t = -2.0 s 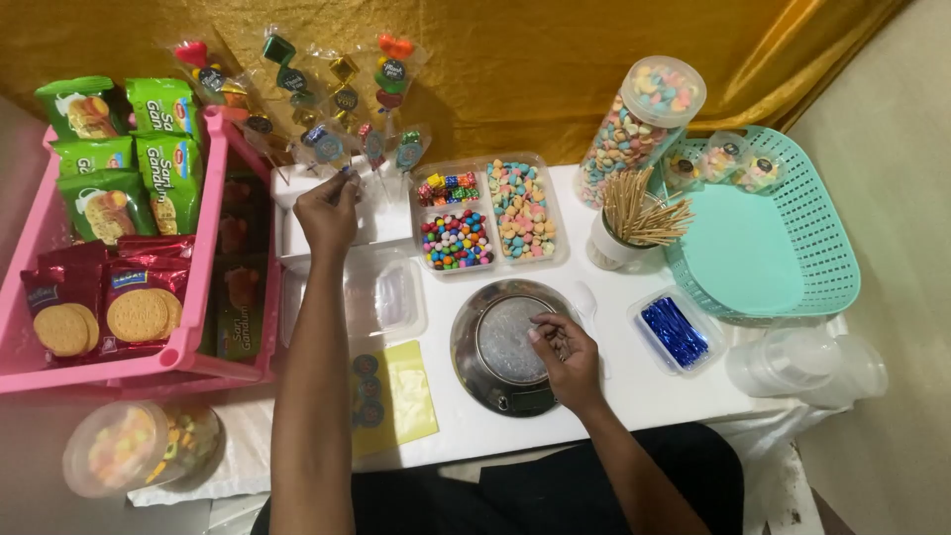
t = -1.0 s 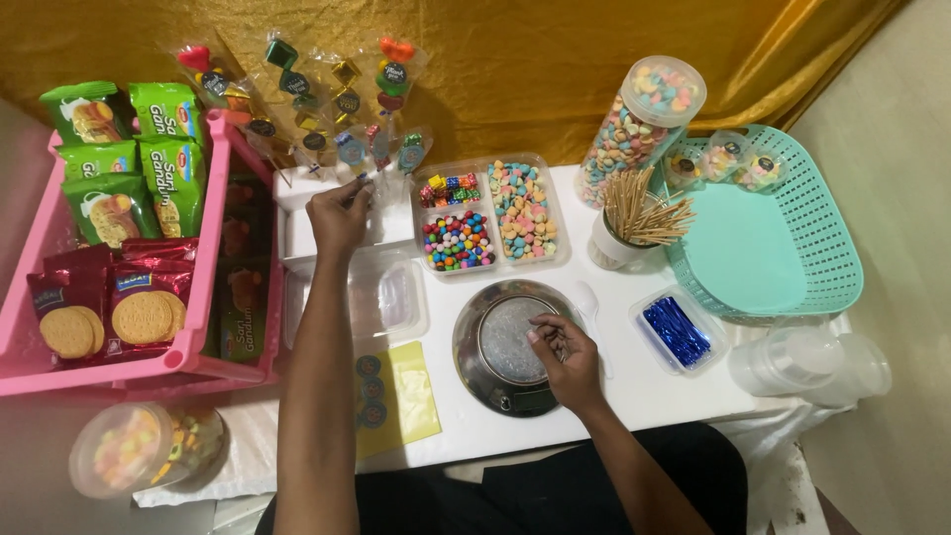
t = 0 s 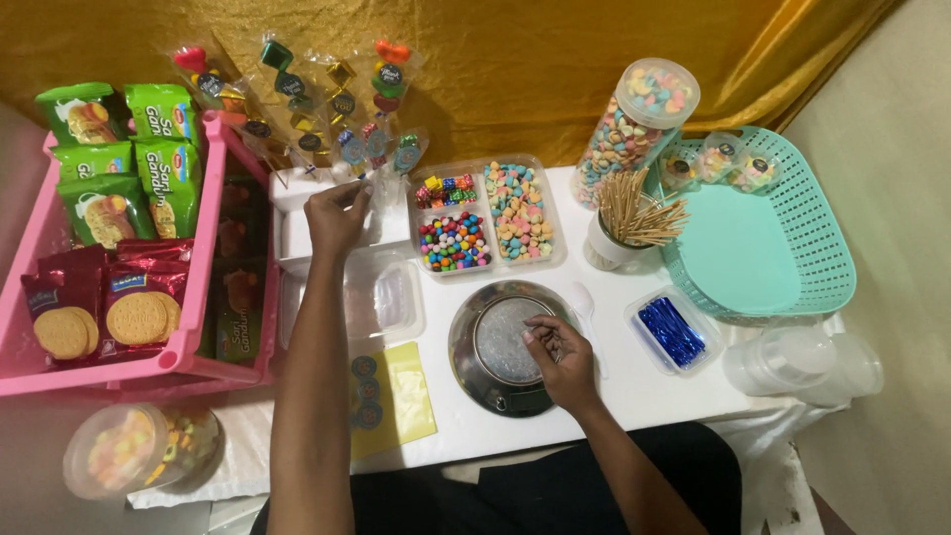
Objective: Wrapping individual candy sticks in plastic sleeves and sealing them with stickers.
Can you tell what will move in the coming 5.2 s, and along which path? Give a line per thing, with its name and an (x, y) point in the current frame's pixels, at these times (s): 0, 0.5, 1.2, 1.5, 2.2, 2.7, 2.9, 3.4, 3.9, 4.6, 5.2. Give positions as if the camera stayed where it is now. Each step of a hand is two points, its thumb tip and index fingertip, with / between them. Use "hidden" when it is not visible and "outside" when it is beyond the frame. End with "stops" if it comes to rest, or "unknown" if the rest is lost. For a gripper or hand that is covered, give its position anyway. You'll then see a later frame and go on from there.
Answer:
wooden skewer: hidden hidden hidden hidden hidden hidden hidden hidden (751, 281) (495, 365) (501, 358)
left hand: (370, 191)/(362, 182) (358, 172)/(351, 169) (362, 199)/(350, 203) (510, 350)/(500, 323) (521, 358)/(512, 333) (521, 359)/(513, 332) (520, 359)/(512, 332) (520, 358)/(512, 333) (519, 358)/(513, 336) (491, 330)/(489, 372) (511, 340)/(498, 375)
right hand: (527, 334)/(527, 324) (526, 332)/(526, 324) (527, 333)/(525, 328) (529, 333)/(527, 327) (642, 275)/(665, 247) (646, 278)/(671, 247) (661, 280)/(691, 251) (642, 274)/(671, 243) (732, 319)/(803, 310) (510, 425)/(518, 423) (471, 203)/(471, 195)

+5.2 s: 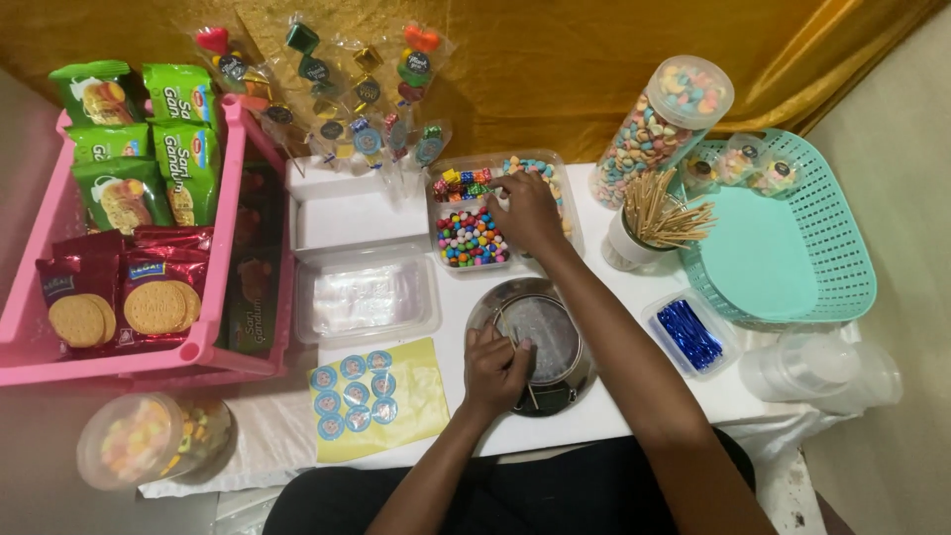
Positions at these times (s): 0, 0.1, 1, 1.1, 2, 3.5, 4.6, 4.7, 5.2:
wooden skewer: (519, 357) (520, 358) (514, 360) (513, 359) (530, 345) (527, 350) (527, 339) stops
yellow dice-shaped candy bead: hidden hidden (458, 179) (469, 178) (556, 297) (546, 307) (531, 325) stops
left hand: (529, 338)/(515, 373) (527, 340)/(515, 373) (524, 342)/(515, 376) (523, 341)/(514, 374) (541, 348)/(536, 369) (529, 344)/(544, 337) (531, 342)/(536, 342) stops
right hand: (490, 198)/(491, 189) (471, 189)/(474, 179) (462, 186)/(468, 175) (466, 187)/(467, 170) (558, 300)/(554, 289) (546, 309)/(541, 304) (536, 327)/(532, 319) (535, 329)/(531, 319) (536, 336)/(532, 328)

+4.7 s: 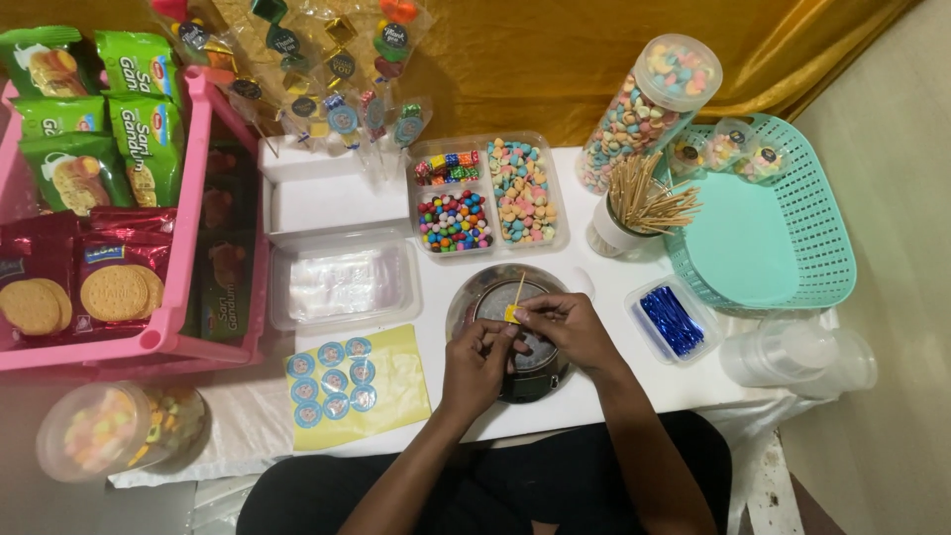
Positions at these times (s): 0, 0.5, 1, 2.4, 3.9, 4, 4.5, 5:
red dice-shaped candy bead: hidden hidden hidden hidden (524, 272) (523, 273) (518, 285) (516, 291)
right hand: (516, 315)/(514, 305) (518, 322)/(514, 314) (524, 303)/(515, 303) (470, 168)/(474, 154) (534, 274)/(530, 269) (533, 276)/(527, 269) (527, 286)/(522, 277) (521, 296)/(520, 286)

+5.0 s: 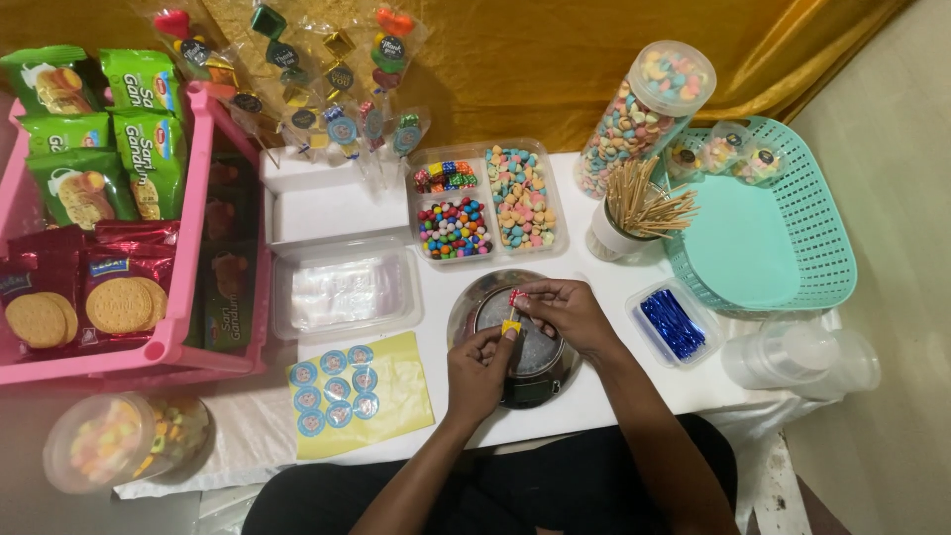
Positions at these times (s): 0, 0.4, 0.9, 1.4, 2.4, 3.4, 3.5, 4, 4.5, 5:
red dice-shaped candy bead: (516, 299) (512, 313) (508, 319) (507, 321) (503, 322) (500, 320) (498, 321) (511, 325) stops
green dice-shaped candy bead: hidden hidden hidden hidden hidden (454, 165) (451, 163) (538, 289) (525, 294) (523, 295)
right hand: (521, 303)/(520, 293) (517, 319)/(516, 308) (518, 313)/(515, 314) (513, 318)/(513, 320) (489, 247)/(491, 248) (443, 177)/(453, 175) (447, 171)/(455, 166) (546, 288)/(542, 279) (532, 293)/(530, 279) (531, 296)/(530, 287)

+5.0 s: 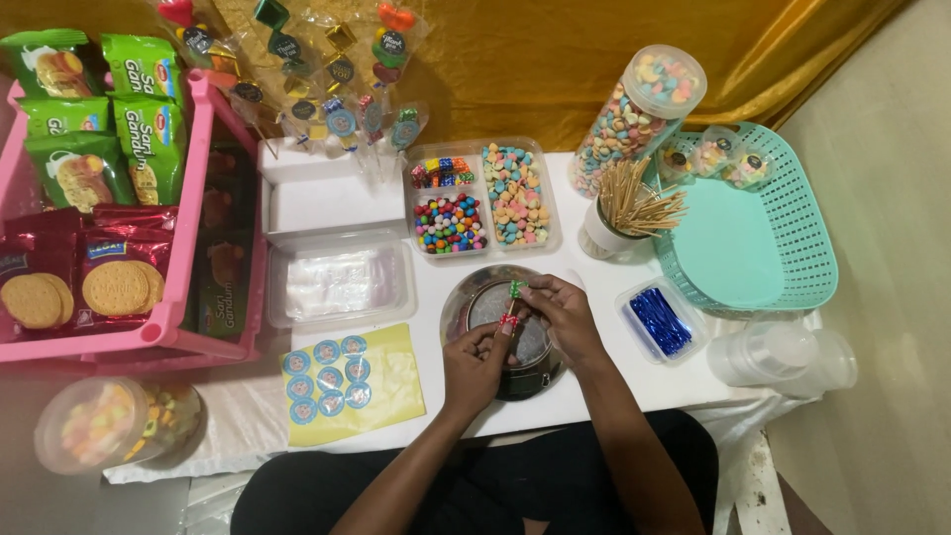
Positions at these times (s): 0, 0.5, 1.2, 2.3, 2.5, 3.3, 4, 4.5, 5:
green dice-shaped candy bead: (516, 290) (512, 292) (508, 297) (509, 296) (509, 300) (507, 310) (508, 305) (518, 292) (515, 295)
left hand: (508, 327)/(511, 326) (507, 328)/(508, 325) (505, 327)/(507, 324) (505, 327)/(508, 326) (505, 327)/(507, 324) (502, 330)/(503, 328) (503, 328)/(499, 323) (507, 339)/(514, 354) (505, 337)/(513, 352)
right hand: (524, 291)/(523, 282) (519, 292)/(523, 288) (514, 295)/(510, 281) (515, 299)/(511, 287) (515, 302)/(512, 290) (505, 318)/(506, 303) (512, 321)/(510, 303) (518, 307)/(518, 280) (515, 310)/(514, 288)

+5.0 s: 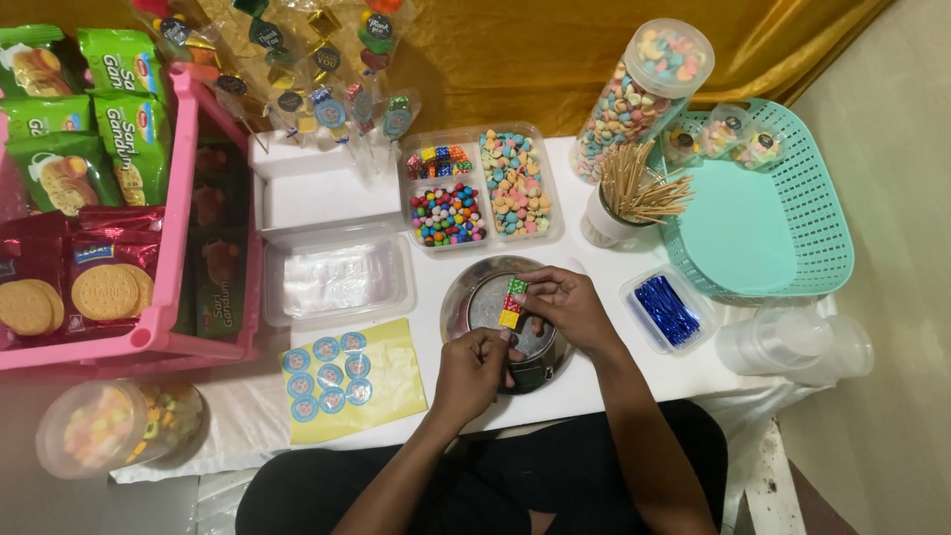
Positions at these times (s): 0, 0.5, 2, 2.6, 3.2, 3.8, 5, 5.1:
left hand: (508, 331)/(516, 345) (503, 347)/(494, 351) (505, 333)/(497, 320) (508, 331)/(498, 319) (525, 325)/(493, 295) (522, 327)/(496, 299) (515, 327)/(518, 313) (516, 327)/(519, 312)
right hand: (518, 302)/(517, 279) (510, 309)/(510, 289) (508, 318)/(511, 280) (509, 307)/(509, 279) (515, 291)/(515, 280) (514, 298)/(516, 282) (517, 382)/(515, 397) (518, 381)/(515, 396)

